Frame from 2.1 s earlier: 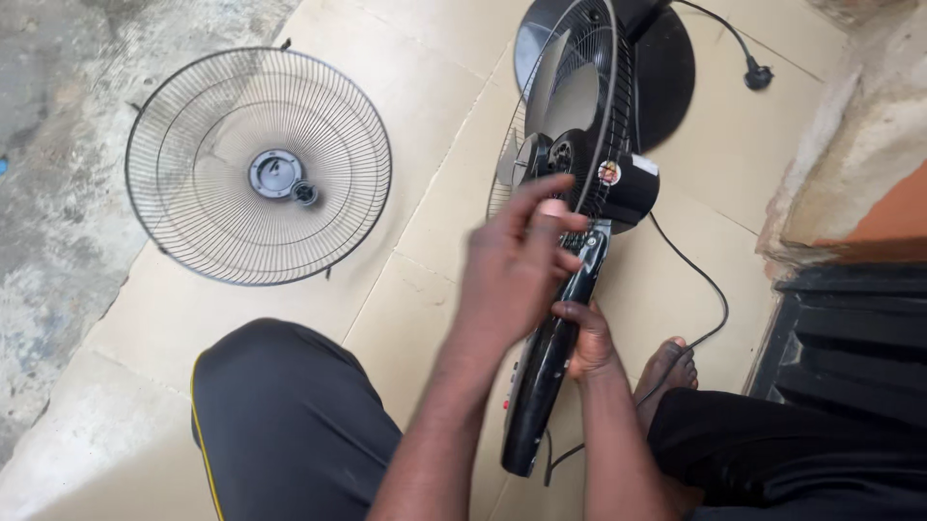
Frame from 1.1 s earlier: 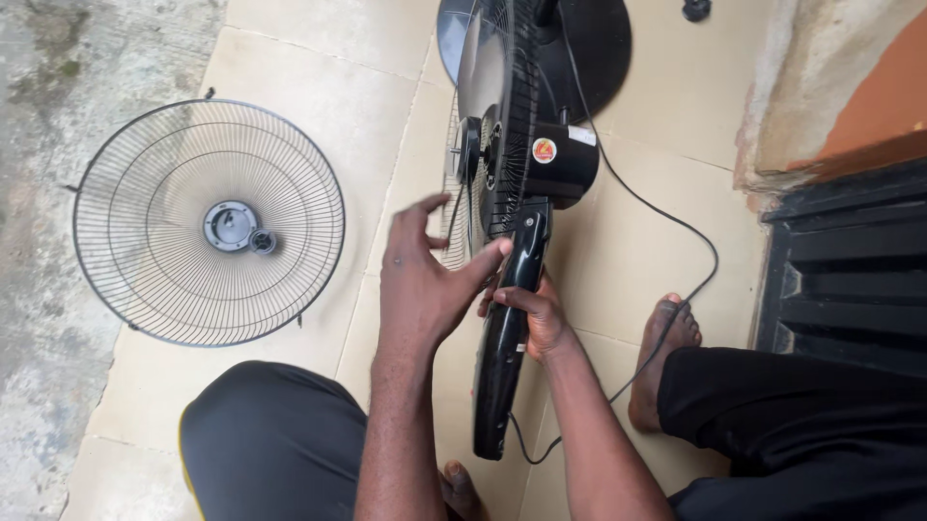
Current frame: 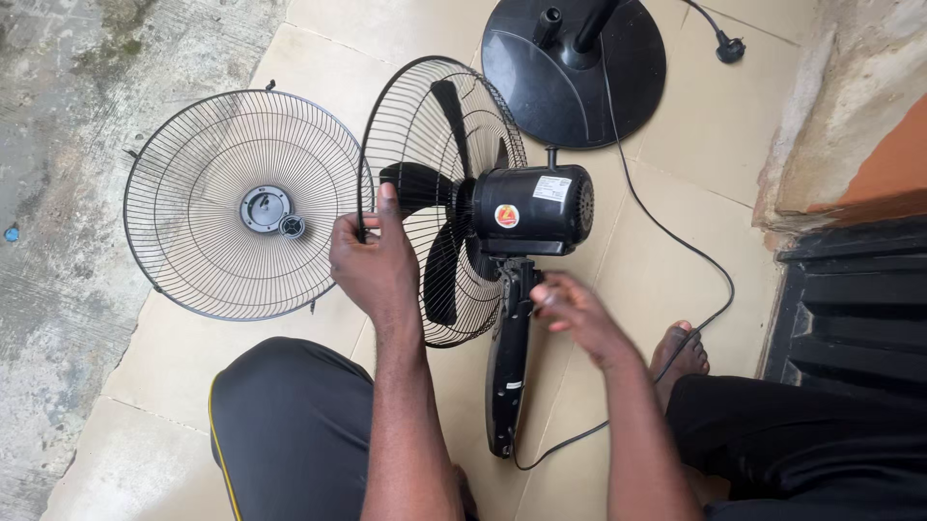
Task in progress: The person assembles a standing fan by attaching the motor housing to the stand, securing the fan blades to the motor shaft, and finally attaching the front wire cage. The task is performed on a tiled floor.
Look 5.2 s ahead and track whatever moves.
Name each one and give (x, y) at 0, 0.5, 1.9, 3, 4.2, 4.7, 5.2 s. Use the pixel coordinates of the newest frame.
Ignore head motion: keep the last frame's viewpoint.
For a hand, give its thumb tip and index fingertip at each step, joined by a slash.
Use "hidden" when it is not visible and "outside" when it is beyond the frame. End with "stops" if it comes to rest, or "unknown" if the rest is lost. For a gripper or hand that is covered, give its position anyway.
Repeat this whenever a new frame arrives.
black fan head with blades, rear cage and control column: (466, 205) (471, 211) (538, 211) (506, 249) (551, 250) (562, 233) (562, 233)
left hand: (386, 190)/(385, 232) (397, 190)/(392, 234) (534, 233)/(516, 200) (675, 319)/(645, 256) (562, 354)/(564, 325) (564, 265)/(552, 247) unknown
right hand: (537, 292)/(545, 279) (536, 205)/(589, 131) (630, 191)/(641, 183) (647, 270)/(622, 245) (658, 191)/(663, 191) (298, 230)/(292, 209) (292, 234)/(277, 219)

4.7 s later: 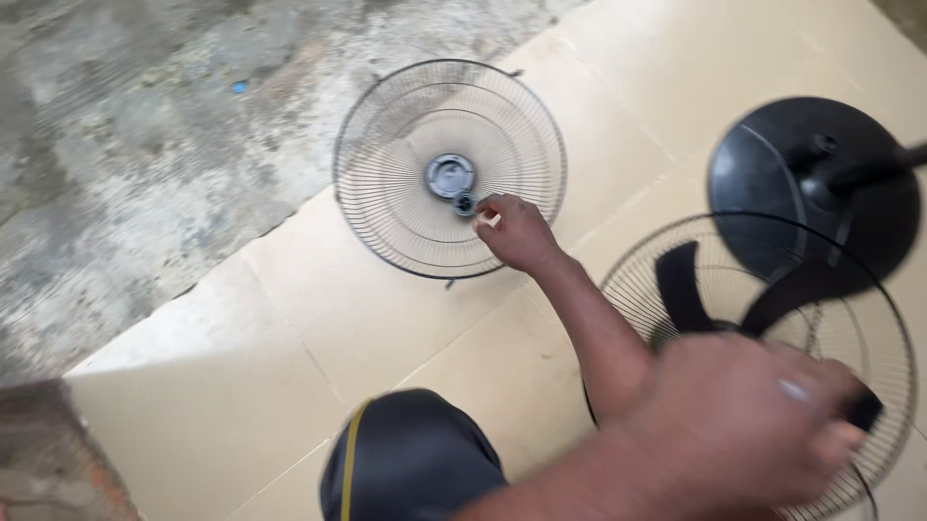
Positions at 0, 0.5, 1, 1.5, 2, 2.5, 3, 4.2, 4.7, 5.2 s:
black fan head with blades, rear cage and control column: (746, 344) (746, 344) (746, 344) (746, 344) (780, 401) (753, 396) (758, 396) (761, 398) (757, 395) (758, 403)
small black blade locking cap: (463, 205) (457, 202) (509, 274) (783, 416) (809, 439) (800, 420) (791, 415) (805, 414) (799, 418) (792, 420)
right hand: (479, 226)/(482, 204) (457, 221)/(449, 201) (487, 272)/(503, 263) (764, 404)/(784, 398) (782, 434)/(825, 432) (765, 417)/(808, 410) (762, 422)/(802, 411) (773, 425)/(823, 414) (779, 425)/(806, 412) (772, 422)/(801, 414)

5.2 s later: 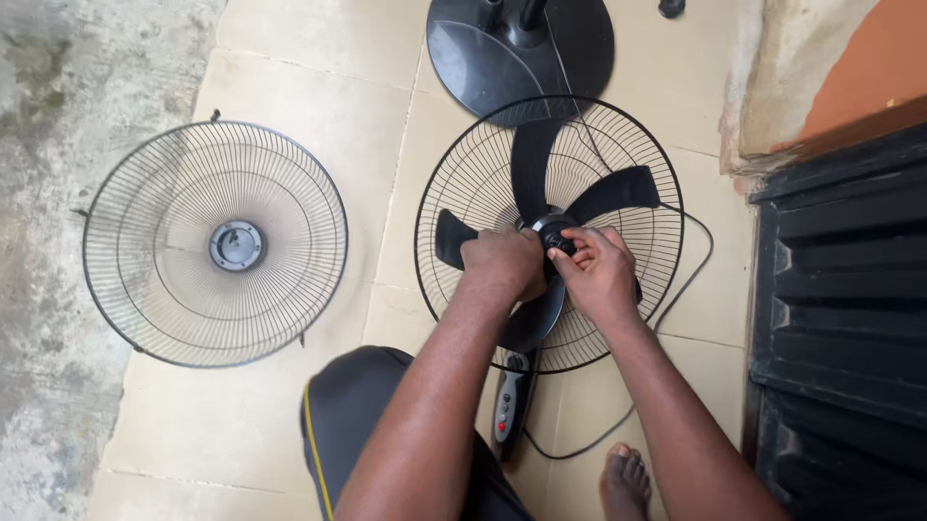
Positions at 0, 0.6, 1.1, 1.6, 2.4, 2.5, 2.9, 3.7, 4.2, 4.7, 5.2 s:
black fan head with blades, rear cage and control column: (550, 240) (541, 226) (540, 222) (529, 225) (534, 215) (536, 215) (525, 215) (533, 207) stops
small black blade locking cap: (559, 242) (554, 229) (548, 222) (543, 221) (541, 212) (544, 211) (539, 210) (542, 202) stops
left hand: (526, 278)/(520, 238) (532, 280)/(522, 262) (523, 337)/(492, 304) (517, 337)/(500, 295) (522, 372)/(504, 321) (513, 363)/(500, 315) (495, 343)/(485, 304) (498, 346)/(487, 314) (503, 266)/(498, 210) (517, 245)/(504, 212) (516, 241)/(502, 211)
right hand: (552, 253)/(564, 231) (549, 244)/(564, 221) (559, 241)/(560, 208) (557, 233)/(535, 213) (536, 220)/(564, 211) (542, 219)/(565, 207) (551, 229)/(534, 206) (554, 216)/(540, 201) (554, 217)/(539, 199) (550, 218)/(556, 199) (552, 217)/(546, 195)

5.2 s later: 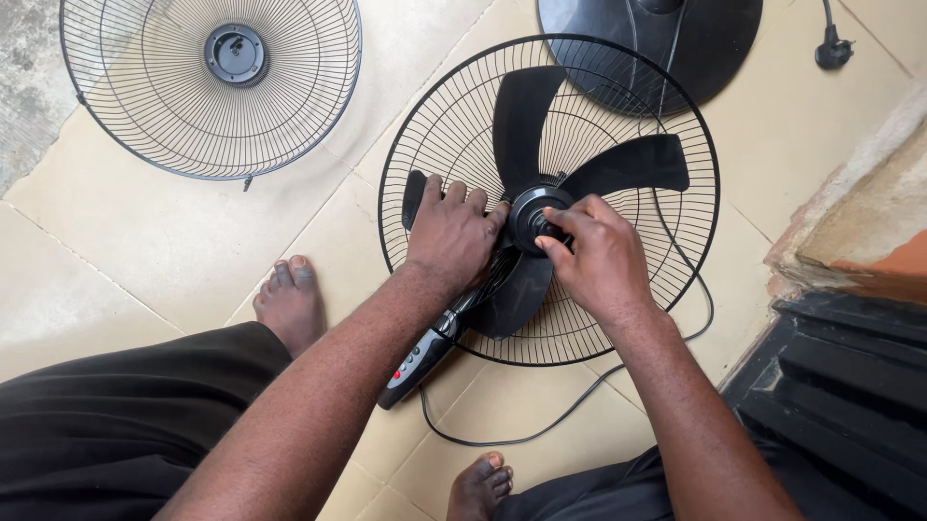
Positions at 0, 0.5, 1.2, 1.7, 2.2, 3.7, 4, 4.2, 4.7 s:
right hand: (542, 244)/(552, 216) (549, 214)/(564, 248) (532, 226)/(551, 224) (540, 241)/(531, 211) (539, 216)/(558, 229) (528, 233)/(550, 206) (531, 236)/(541, 193) (533, 225)/(561, 210) (532, 233)/(548, 200)

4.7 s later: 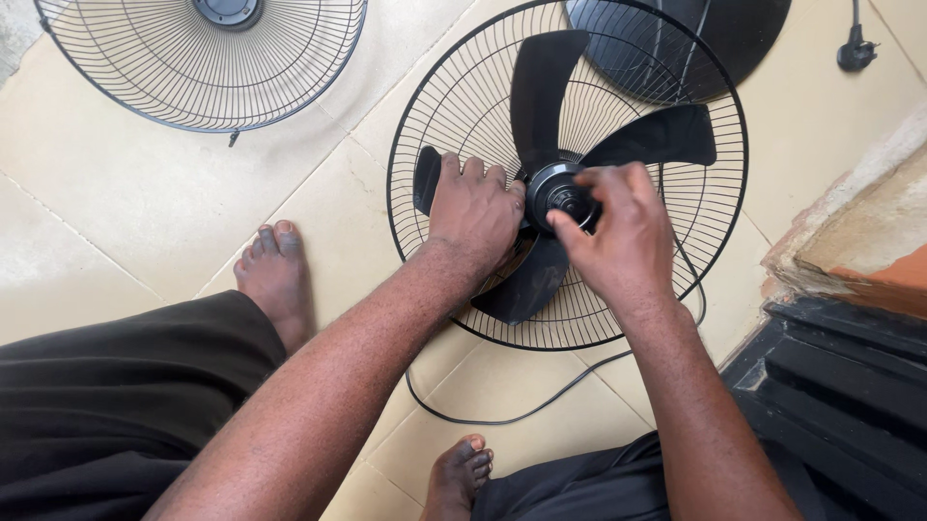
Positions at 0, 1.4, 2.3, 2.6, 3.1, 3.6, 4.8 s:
black fan head with blades, rear cage and control column: (562, 197) (564, 194) (567, 195) (567, 193) (569, 190) (570, 184) (552, 227)
small black blade locking cap: (569, 203) (570, 201) (576, 201) (574, 198) (575, 194) (577, 190) (557, 237)
left hand: (512, 225)/(506, 188) (514, 219)/(509, 189) (516, 218)/(510, 189) (516, 219)/(509, 189) (517, 218)/(510, 188) (516, 217)/(511, 186) (491, 266)/(488, 223)
right hand: (561, 224)/(582, 189) (566, 224)/(583, 192) (565, 214)/(587, 193) (564, 214)/(600, 197) (566, 211)/(607, 192) (566, 221)/(603, 193) (540, 241)/(578, 233)

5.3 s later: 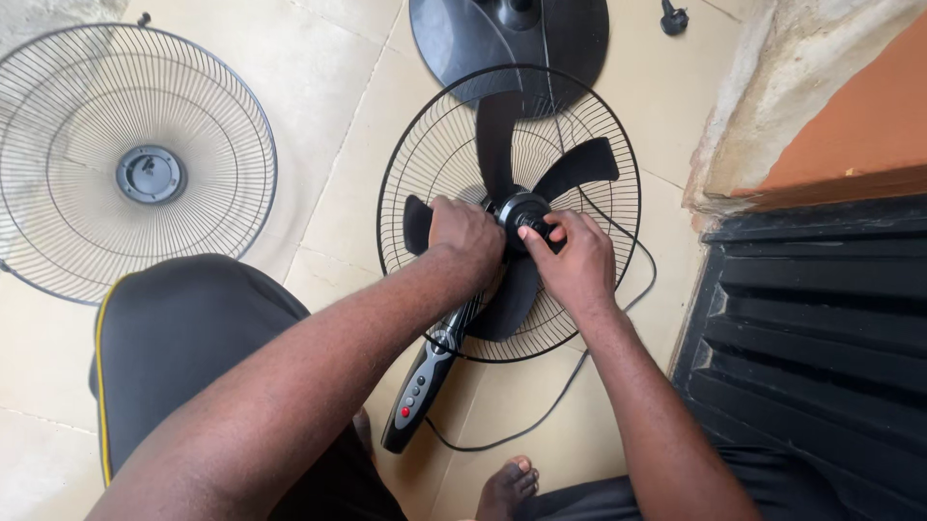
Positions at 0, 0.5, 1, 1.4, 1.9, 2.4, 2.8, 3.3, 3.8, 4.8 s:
small black blade locking cap: (532, 227) (534, 226) (534, 219) (532, 221) (527, 209) (528, 212) stops
left hand: (484, 272)/(475, 237) (487, 263)/(482, 227) (482, 255)/(472, 218) (485, 255)/(476, 217) (480, 245)/(469, 211) (481, 251)/(470, 216) (483, 252)/(474, 217) (483, 256)/(475, 214) (483, 257)/(477, 210) (484, 259)/(472, 219)
right hand: (526, 235)/(547, 220) (540, 229)/(562, 235) (528, 232)/(540, 209) (528, 228)/(546, 218) stops

